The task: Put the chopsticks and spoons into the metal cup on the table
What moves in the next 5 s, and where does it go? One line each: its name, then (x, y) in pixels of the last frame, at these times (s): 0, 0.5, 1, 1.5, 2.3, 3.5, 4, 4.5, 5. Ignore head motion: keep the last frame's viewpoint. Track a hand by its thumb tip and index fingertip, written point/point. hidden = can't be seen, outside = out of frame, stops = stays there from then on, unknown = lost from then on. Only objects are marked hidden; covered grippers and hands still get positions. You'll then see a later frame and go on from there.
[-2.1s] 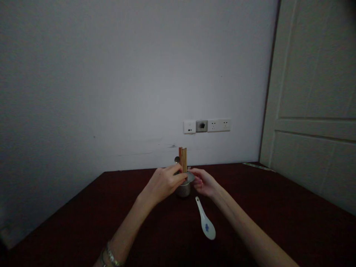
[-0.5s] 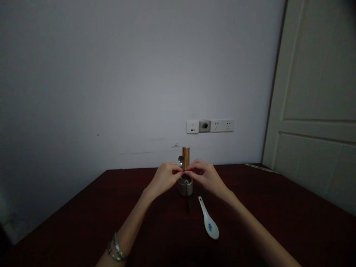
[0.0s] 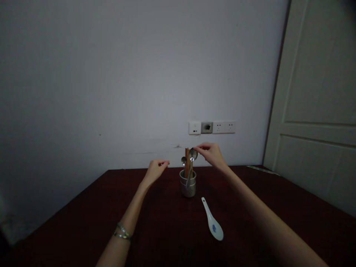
large metal spoon: (191, 167) (188, 164) (187, 174) stops
right hand: (195, 148)/(195, 150) (189, 146)/(189, 148) (188, 159)/(188, 161) (188, 162)/(188, 163) (192, 159)/(192, 159) (217, 195)/(213, 193) (216, 197)/(212, 194) stops

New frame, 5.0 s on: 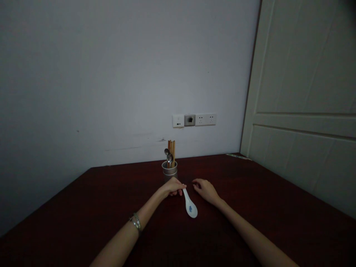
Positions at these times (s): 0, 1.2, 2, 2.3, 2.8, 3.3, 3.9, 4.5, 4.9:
white ceramic soup spoon: (190, 204) (168, 175) (175, 174) (174, 179) (177, 150) (173, 157) (172, 165) stops
left hand: (188, 185)/(182, 192) (160, 158)/(157, 167) (169, 186)/(168, 196) (178, 196)/(178, 205) (154, 176)/(157, 185) (150, 174)/(153, 183) stops
right hand: (195, 185)/(192, 183) (174, 183)/(178, 193) (181, 163)/(181, 165) (175, 165)/(174, 167) (179, 139)/(179, 141) (173, 148)/(173, 150) (173, 160)/(173, 162) stops

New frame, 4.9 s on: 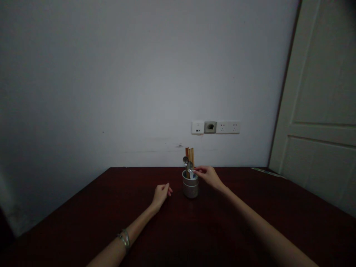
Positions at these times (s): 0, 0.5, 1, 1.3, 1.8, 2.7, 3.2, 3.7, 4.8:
large metal spoon: (190, 174) (190, 174) (190, 174) (190, 174) (190, 174) (190, 173) (190, 174) (161, 167) (109, 185)
small metal spoon: (186, 165) (186, 165) (186, 165) (186, 165) (186, 165) (187, 166) (187, 165) (158, 160) (106, 178)
white ceramic soup spoon: (193, 175) (194, 176) (194, 176) (194, 176) (194, 176) (194, 176) (194, 176) (165, 169) (116, 182)
metal cup: (191, 186) (191, 186) (191, 186) (191, 186) (191, 186) (192, 187) (193, 187) (163, 180) (111, 196)
reddish-brown wooden chopsticks: (188, 164) (188, 164) (188, 164) (188, 164) (188, 164) (188, 164) (188, 164) (160, 158) (109, 173)
left hand: (169, 182)/(172, 192) (170, 183)/(172, 193) (169, 183)/(172, 189) (175, 189)/(172, 185) (175, 193)/(172, 186) (192, 187)/(183, 172) (196, 185)/(188, 174) (167, 176)/(161, 169) (116, 191)/(108, 183)
right hand: (195, 171)/(194, 171) (205, 172)/(202, 174) (210, 195)/(210, 188) (210, 197)/(210, 191) (211, 197)/(210, 193) (212, 198)/(210, 193) stops

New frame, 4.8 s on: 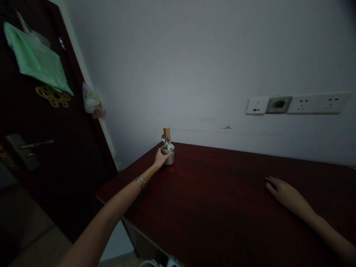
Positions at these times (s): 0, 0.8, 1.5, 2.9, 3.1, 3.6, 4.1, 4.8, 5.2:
white ceramic soup spoon: (171, 148) (170, 149) (169, 149) (168, 151) (168, 151) (168, 150) (169, 149) (173, 132) (177, 130)
left hand: (171, 154)/(165, 148) (171, 154)/(164, 148) (157, 158)/(156, 150) (157, 148)/(159, 148) (155, 147)/(159, 148) (154, 142)/(157, 143) (155, 133)/(157, 135) (164, 126)/(166, 129) (176, 136)/(176, 139)
right hand: (267, 184)/(266, 179) (267, 184)/(266, 179) (266, 185)/(266, 179) (168, 144)/(169, 144) (168, 147)/(168, 146) (168, 146)/(168, 147) (169, 143)/(168, 144) (179, 123)/(177, 124) (181, 121)/(179, 121)

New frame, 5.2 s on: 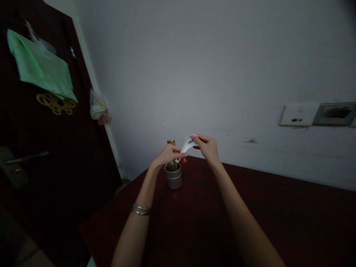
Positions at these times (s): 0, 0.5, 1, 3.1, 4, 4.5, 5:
large metal spoon: hidden hidden hidden (173, 167) (166, 155) (135, 203) (131, 221)
white ceramic soup spoon: (187, 145) (172, 134) (181, 133) (193, 169) stops
left hand: (186, 156)/(187, 159) (179, 139)/(180, 141) (183, 141)/(184, 142) (171, 154)/(172, 156) (154, 139)/(154, 141) (135, 182)/(133, 185) (136, 198)/(133, 199)
right hand: (194, 135)/(190, 135) (183, 147)/(182, 145) (183, 147)/(181, 152) (194, 171)/(197, 178) (187, 153)/(190, 159) (201, 155)/(201, 158) (210, 163)/(209, 164)

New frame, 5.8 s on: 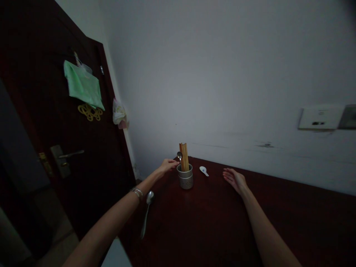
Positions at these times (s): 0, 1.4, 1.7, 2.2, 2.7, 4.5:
small metal spoon: (181, 163) (181, 150) (201, 182) (210, 207) (205, 204) (203, 205)
left hand: (179, 163)/(178, 164) (182, 146)/(183, 146) (206, 184)/(207, 186) (214, 205)/(212, 210) (210, 201)/(208, 205) unknown
right hand: (228, 170)/(226, 170) (235, 133)/(227, 135) (231, 163)/(230, 167) (249, 191)/(251, 197) (250, 196)/(250, 200) (251, 188)/(249, 192)

